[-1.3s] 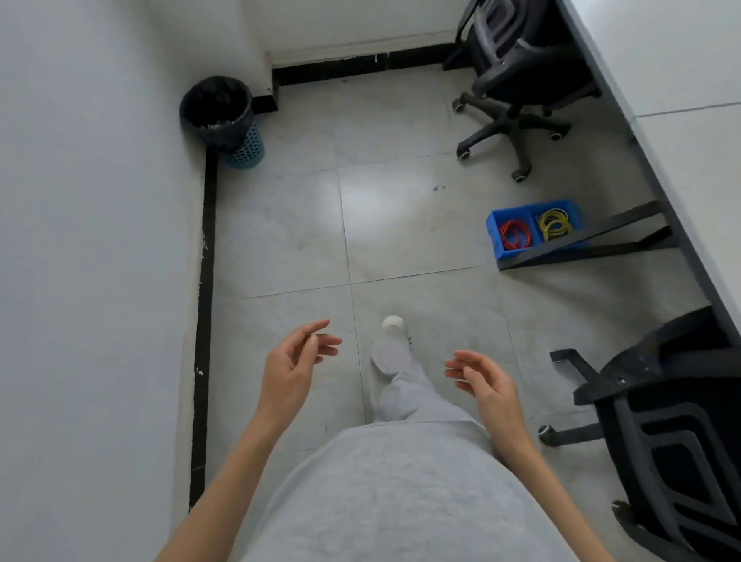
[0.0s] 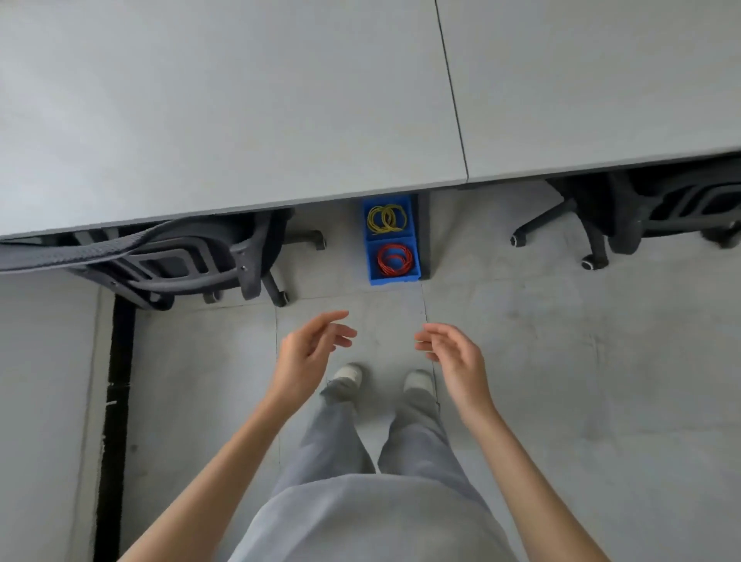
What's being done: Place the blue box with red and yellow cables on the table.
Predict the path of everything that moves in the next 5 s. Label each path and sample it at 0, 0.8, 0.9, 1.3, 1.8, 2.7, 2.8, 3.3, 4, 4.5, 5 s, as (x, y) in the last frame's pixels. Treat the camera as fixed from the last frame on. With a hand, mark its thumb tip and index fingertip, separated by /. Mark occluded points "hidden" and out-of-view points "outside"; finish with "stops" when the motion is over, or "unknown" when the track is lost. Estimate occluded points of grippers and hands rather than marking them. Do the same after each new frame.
blue box with red and yellow cables: (390, 239) (390, 239) (390, 239) (388, 240) (385, 267) (414, 305) (415, 304) (410, 317) (450, 359) (427, 238) (346, 85)
left hand: (329, 324)/(349, 315) (365, 289)/(372, 287) (368, 287)/(374, 283) (381, 283)/(381, 277) (389, 311)/(389, 315) (372, 292)/(369, 280) (372, 289)/(369, 285) (371, 291)/(366, 302) (373, 293)/(362, 318) (271, 172)/(256, 206) (186, 16)/(180, 44)
right hand: (434, 338)/(422, 330) (397, 315)/(395, 309) (400, 311)/(397, 305) (404, 305)/(403, 303) (405, 311)/(402, 309) (449, 328)/(446, 337) (452, 327)/(448, 335) (452, 333)/(448, 342) (575, 418)/(550, 436) (623, 256)/(616, 284) (471, 18)/(466, 56)

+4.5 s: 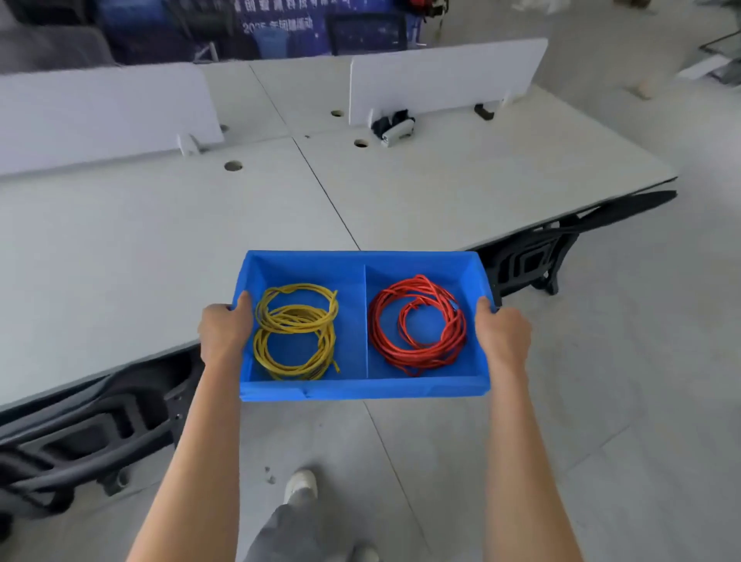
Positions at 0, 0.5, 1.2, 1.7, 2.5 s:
blue box with red and yellow cables: (366, 326) (263, 218) (245, 161) (235, 149) (236, 153)
left hand: (243, 297)/(238, 323) (150, 206)/(148, 223) (159, 162)/(167, 172) (156, 150)/(161, 157) (158, 153)/(164, 157)
right hand: (489, 295)/(495, 316) (355, 188)/(359, 208) (311, 140)/(316, 150) (298, 135)/(302, 141) (297, 133)/(298, 145)

